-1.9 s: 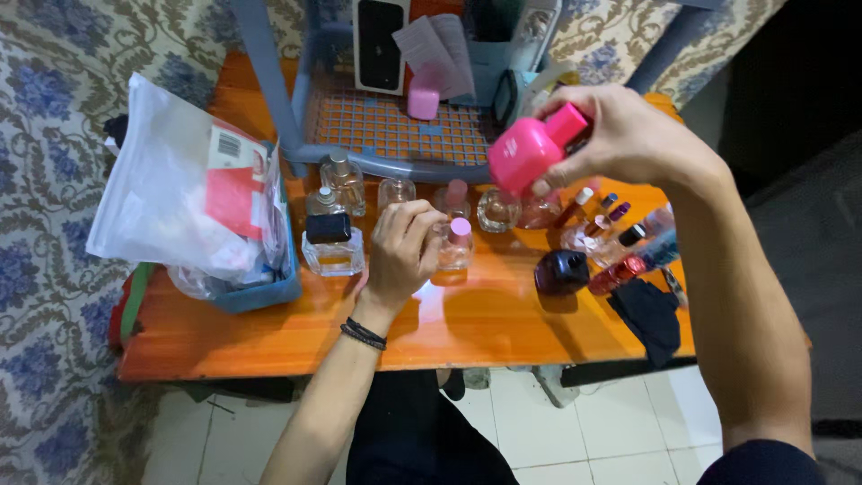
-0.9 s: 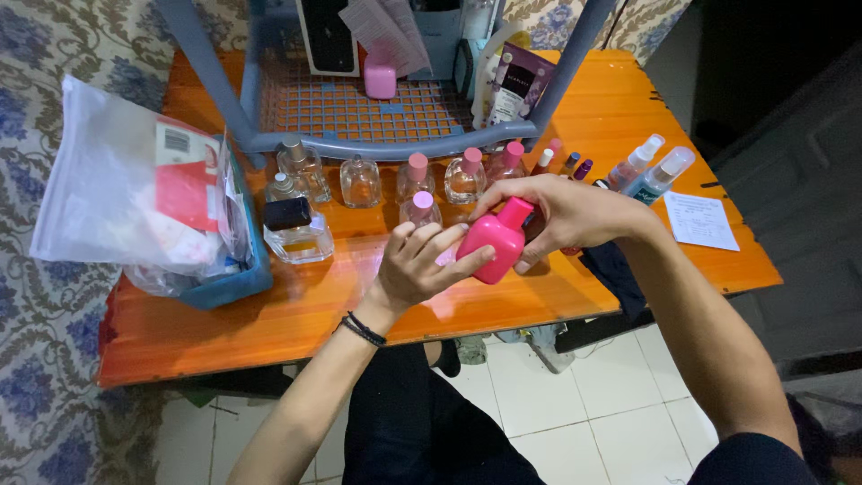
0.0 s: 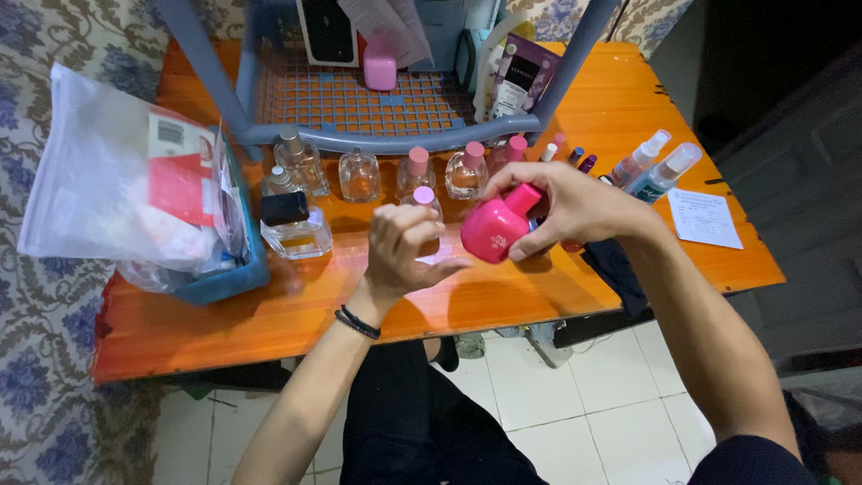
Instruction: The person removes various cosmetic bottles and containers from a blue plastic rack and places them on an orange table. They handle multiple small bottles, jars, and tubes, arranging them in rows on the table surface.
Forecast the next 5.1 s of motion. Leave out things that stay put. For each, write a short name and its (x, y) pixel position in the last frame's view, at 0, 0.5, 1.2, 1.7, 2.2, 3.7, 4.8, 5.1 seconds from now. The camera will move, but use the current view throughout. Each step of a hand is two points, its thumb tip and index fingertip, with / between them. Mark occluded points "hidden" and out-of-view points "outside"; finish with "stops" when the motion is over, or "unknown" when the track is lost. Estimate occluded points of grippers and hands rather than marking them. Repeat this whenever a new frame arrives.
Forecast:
light pink opaque perfume bottle: (380, 66) (380, 66) (380, 66) (380, 66) (383, 65) (470, 123) (438, 257) (439, 257)
left hand: (470, 263)/(437, 228) (424, 232)/(408, 204) (424, 225)/(413, 204) (414, 214)/(403, 197) (386, 202)/(374, 188) (384, 203)/(376, 191) (388, 209)/(384, 201) (389, 209)/(385, 202)
right hand: (510, 260)/(482, 205) (503, 249)/(474, 204) (502, 247)/(474, 213) (503, 236)/(467, 185) (383, 88)/(395, 49) (474, 164)/(477, 97) (430, 284)/(447, 234) (431, 284)/(447, 228)

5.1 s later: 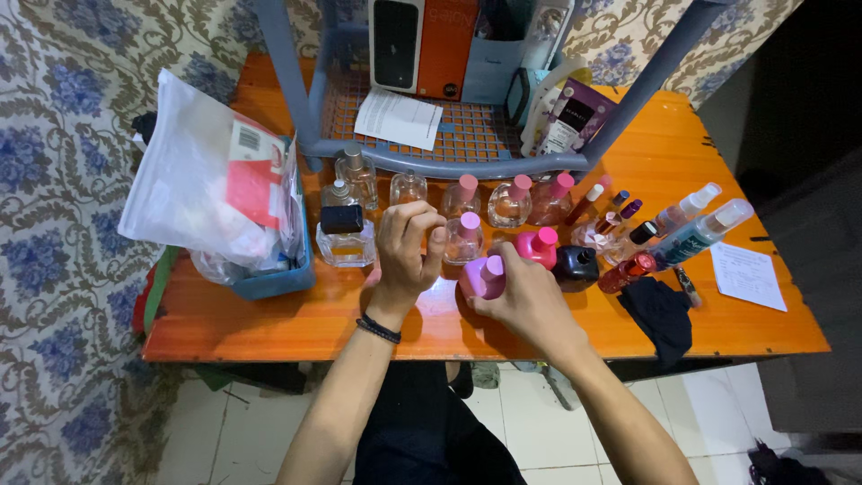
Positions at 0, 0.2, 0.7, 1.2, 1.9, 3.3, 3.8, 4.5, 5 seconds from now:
folded white printed leaflet: (399, 120) (399, 120) (399, 120) (399, 120) (384, 112) (405, 325) (383, 343) (337, 334) (304, 311)
left hand: (443, 227)/(439, 220) (446, 226)/(440, 218) (445, 225)/(441, 219) (433, 220)/(427, 213) (428, 226)/(423, 218) (392, 282)/(342, 231) (387, 326)/(352, 268) (313, 305)/(279, 279) (354, 317)/(314, 267)
right hand: (471, 303)/(492, 250) (471, 303)/(492, 255) (476, 299)/(498, 236) (421, 139)/(427, 98) (412, 147)/(414, 100) (480, 269)/(435, 261) (426, 290)/(408, 284) (396, 279)/(387, 267) (354, 302)/(334, 276)

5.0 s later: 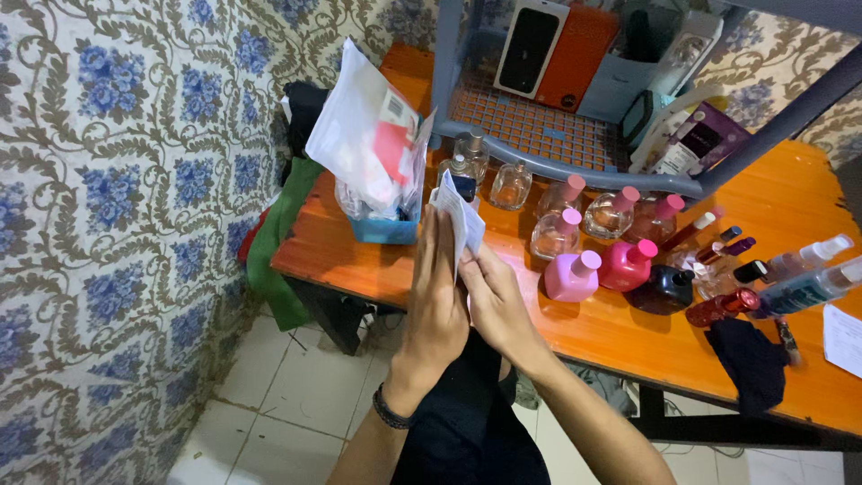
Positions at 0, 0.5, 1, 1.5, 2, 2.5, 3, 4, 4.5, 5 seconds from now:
folded white printed leaflet: (458, 226) (462, 239) (442, 272) (436, 286) (450, 275) (461, 288) (498, 222) (423, 151) stops
left hand: (461, 266)/(442, 213) (448, 291)/(428, 215) (415, 240)/(424, 239) (394, 228)/(406, 253) (391, 221)/(408, 231) (403, 233)/(405, 237) (397, 200)/(402, 178) (402, 190)/(401, 168) (411, 198)/(411, 184) (412, 202)/(411, 186)
right hand: (460, 256)/(446, 231) (461, 256)/(450, 235) (463, 263)/(447, 252) (450, 272)/(439, 254) (462, 261)/(452, 254) (469, 266)/(452, 254) (510, 208)/(503, 211) (425, 128)/(435, 126) (422, 128)/(431, 133) (423, 139)/(425, 149)

